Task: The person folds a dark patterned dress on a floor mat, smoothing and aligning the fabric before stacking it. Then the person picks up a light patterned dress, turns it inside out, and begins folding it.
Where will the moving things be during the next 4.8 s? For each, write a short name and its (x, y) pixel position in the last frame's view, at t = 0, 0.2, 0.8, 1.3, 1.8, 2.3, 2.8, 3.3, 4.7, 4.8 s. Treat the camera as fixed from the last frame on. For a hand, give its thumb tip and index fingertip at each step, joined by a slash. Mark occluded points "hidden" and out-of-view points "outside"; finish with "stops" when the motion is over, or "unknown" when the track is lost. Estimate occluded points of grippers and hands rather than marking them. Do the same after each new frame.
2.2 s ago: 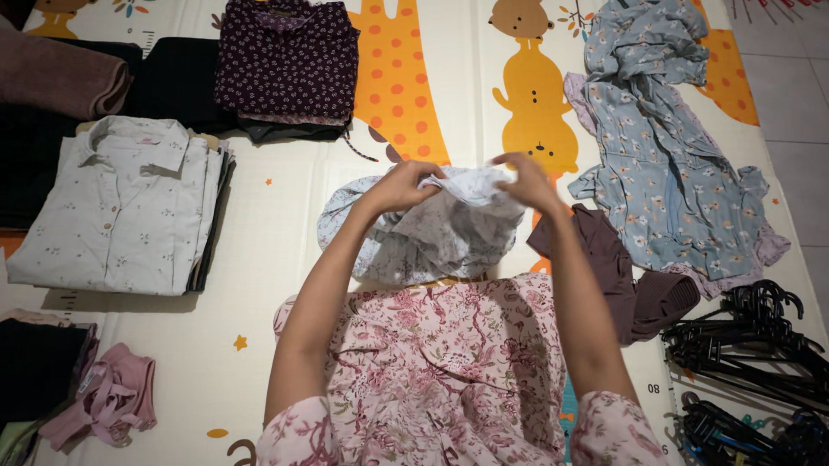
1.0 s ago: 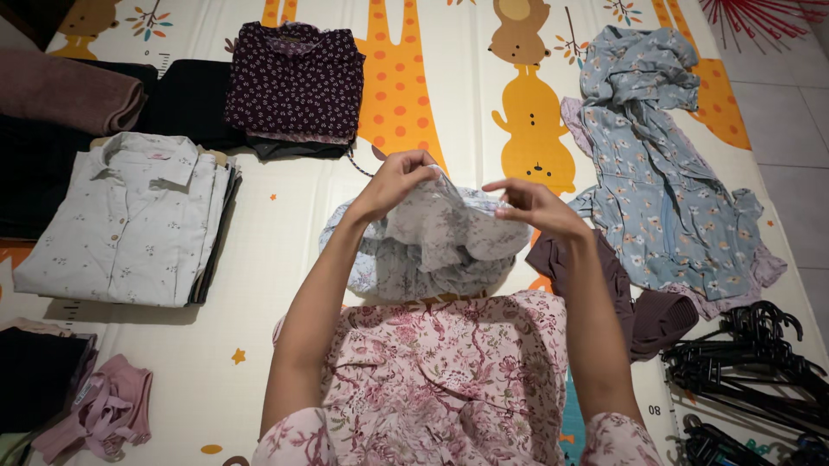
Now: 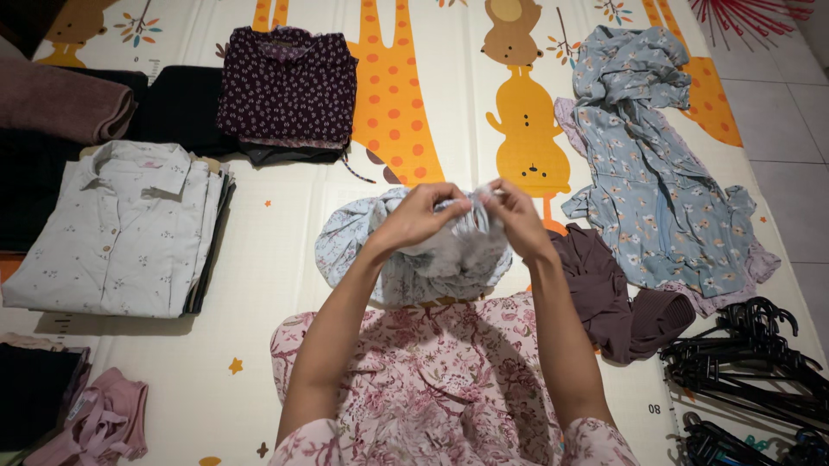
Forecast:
pale blue-white floral dress: (425, 255) (422, 252) (426, 252) (422, 250) (413, 242) (430, 249) (431, 251) (445, 236) (440, 238) (430, 251)
left hand: (468, 210)/(462, 218) (472, 217)/(470, 224) (473, 213)/(473, 204) (483, 205)/(471, 201) (480, 212)/(478, 202) (464, 197)/(470, 197) (477, 218)/(458, 173) (449, 182)/(460, 187) (462, 194)/(453, 179) (488, 218)/(487, 190)
right hand: (482, 199)/(478, 203) (483, 212)/(476, 212) (489, 213)/(480, 214) (491, 206)/(482, 208) (488, 204)/(482, 201) (481, 204)/(477, 211) (484, 215)/(493, 206) (492, 195)/(483, 172) (510, 171)/(518, 164) (484, 186)/(482, 179)

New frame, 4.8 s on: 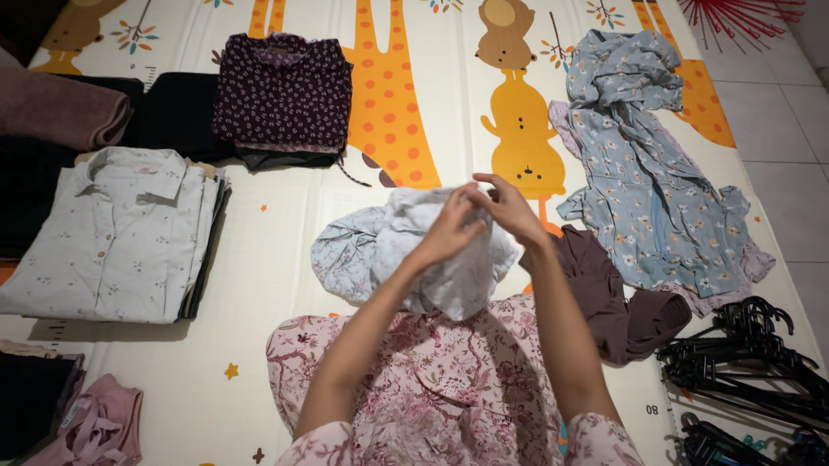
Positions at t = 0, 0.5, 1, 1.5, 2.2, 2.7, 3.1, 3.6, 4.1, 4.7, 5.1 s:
pale blue-white floral dress: (427, 256) (443, 242) (437, 245) (425, 236) (437, 236) (439, 246) (438, 248) (433, 220) (435, 238) stops
left hand: (485, 223)/(482, 196) (421, 207)/(420, 204) (413, 178)/(412, 172) (485, 215)/(475, 210) (436, 160)/(438, 169) (438, 176)/(435, 179) (451, 177)/(452, 196) (339, 141)/(311, 115) (448, 170)/(438, 168) (393, 190)/(404, 163) (419, 166)/(416, 166)
right hand: (480, 192)/(477, 185) (539, 175)/(522, 173) (516, 213)/(519, 189) (501, 168)/(491, 168) (492, 191)/(478, 179) (483, 199)/(473, 184) (491, 181)/(481, 173) (519, 170)/(519, 161) (488, 198)/(497, 188) (513, 202)/(505, 186) (492, 211)/(508, 186)

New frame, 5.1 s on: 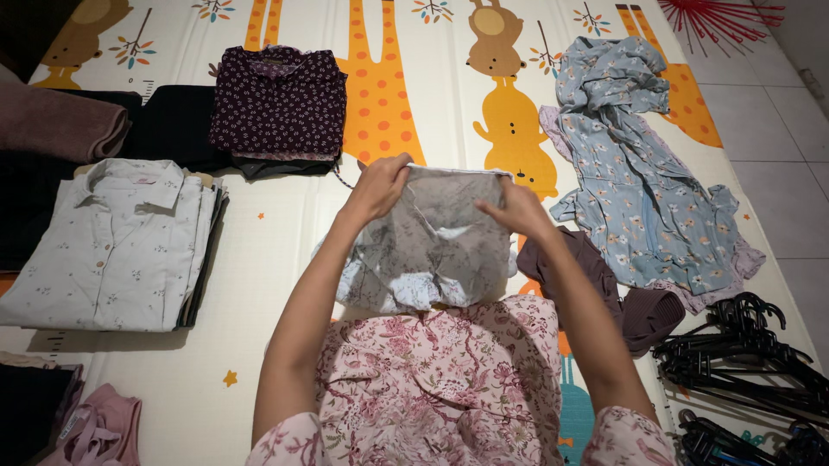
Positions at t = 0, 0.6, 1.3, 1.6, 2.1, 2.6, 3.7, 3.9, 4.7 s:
pale blue-white floral dress: (427, 241) (426, 237) (434, 236) (430, 240) (427, 235) (433, 230) (441, 238) (486, 183) (443, 188)
left hand: (409, 168)/(406, 167) (394, 173)/(393, 171) (398, 190)/(397, 172) (392, 161)/(387, 164) (389, 164)/(375, 157) (386, 149)/(378, 149) (397, 136)/(404, 143) (474, 73)/(478, 68) (351, 179)/(345, 164)
right hand: (485, 210)/(501, 185) (502, 201)/(502, 185) (540, 165)/(540, 160) (500, 222)/(517, 182) (511, 189)/(512, 179) (527, 166)/(528, 168) (518, 222)/(512, 216) (642, 145)/(654, 130) (403, 253)/(401, 227)

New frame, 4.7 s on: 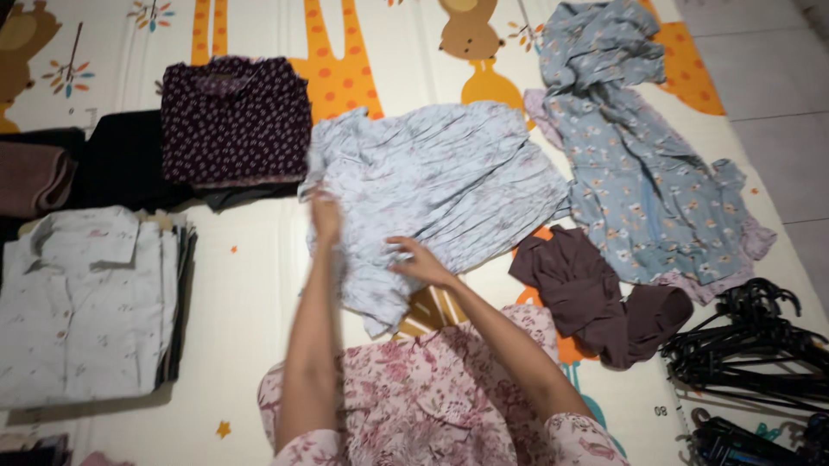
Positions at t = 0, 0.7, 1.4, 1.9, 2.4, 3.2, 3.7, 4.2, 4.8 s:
pale blue-white floral dress: (427, 194) (426, 187) (417, 180) (414, 181) (413, 201) (441, 215) (479, 163) (469, 183) (457, 201)
left hand: (328, 192)/(319, 176) (420, 270)/(423, 259) (425, 256)/(423, 233) (405, 213)/(403, 206) (463, 226)/(456, 195) (443, 162)/(453, 139) (426, 154)/(432, 148) (472, 196)/(465, 184) (435, 150)/(425, 141)
right hand: (391, 270)/(386, 241) (449, 265)/(449, 257) (434, 235)/(440, 236) (506, 214)/(500, 203) (514, 194)/(511, 206) (520, 239)/(520, 233) (626, 188)/(626, 171) (602, 237)/(603, 225) (630, 176)/(630, 187)

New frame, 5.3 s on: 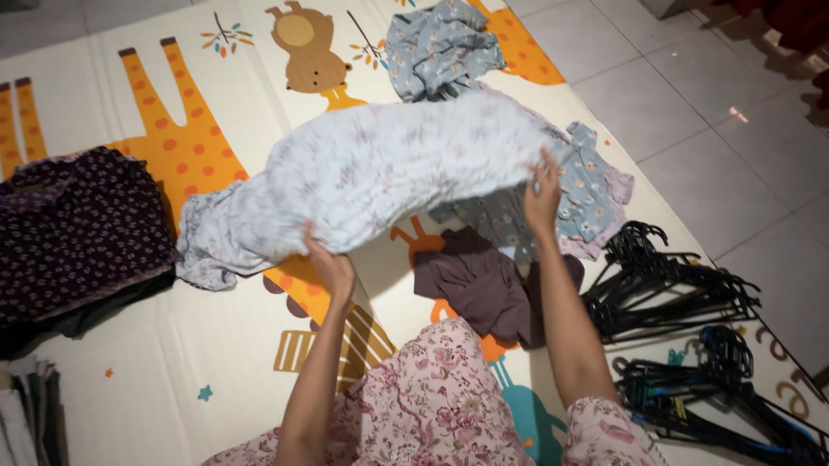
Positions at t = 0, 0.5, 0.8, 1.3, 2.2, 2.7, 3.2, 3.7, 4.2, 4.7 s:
pale blue-white floral dress: (363, 175) (379, 209) (376, 214) (371, 220) (386, 215) (385, 215) (374, 135) (371, 218) (338, 213) (336, 220)
left hand: (343, 239)/(310, 217) (467, 268)/(460, 251) (465, 264)/(463, 253) (465, 268)/(460, 249) (424, 262)/(425, 248) (423, 277)/(422, 265) (318, 132)/(313, 83) (429, 270)/(438, 259) (402, 222)/(398, 205) (344, 230)/(338, 231)
right hand: (533, 177)/(533, 157) (523, 252)/(517, 243) (550, 220)/(556, 223) (544, 216)/(553, 219) (601, 198)/(604, 203) (591, 216)/(596, 206) (589, 12)/outside (573, 215)/(557, 216) (451, 225)/(457, 182) (468, 189)/(470, 190)

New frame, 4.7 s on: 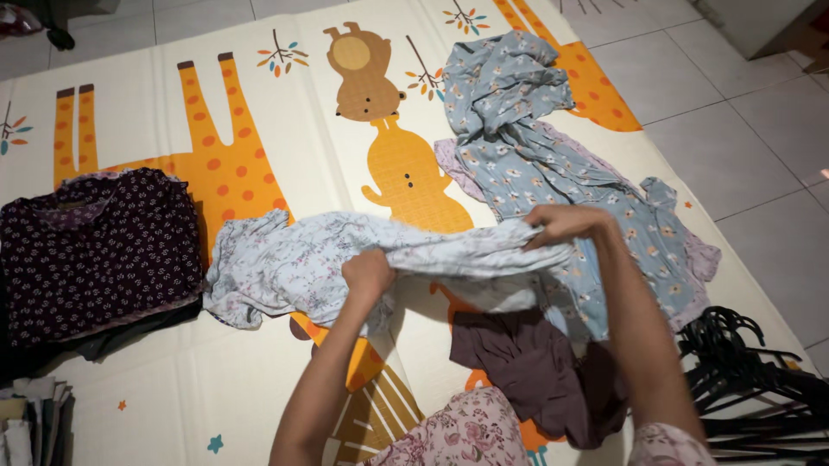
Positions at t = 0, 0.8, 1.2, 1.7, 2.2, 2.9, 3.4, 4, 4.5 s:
pale blue-white floral dress: (376, 259) (426, 213) (432, 227) (430, 241) (439, 223) (433, 230) (437, 237) (424, 245) (413, 274)
left hand: (382, 269)/(376, 269) (451, 287)/(460, 269) (459, 326)/(460, 312) (465, 356)/(468, 339) (458, 293)/(457, 284) (327, 273)/(335, 261) (344, 302)/(353, 291) (288, 291)/(294, 272) (269, 347)/(252, 344)
right hand: (525, 243)/(525, 241) (614, 241)/(631, 236) (645, 284)/(640, 275) (526, 284)/(546, 260) (470, 311)/(468, 285) (489, 317)/(482, 307) (390, 346)/(389, 303) (395, 306)/(385, 296) (357, 297)/(363, 292)

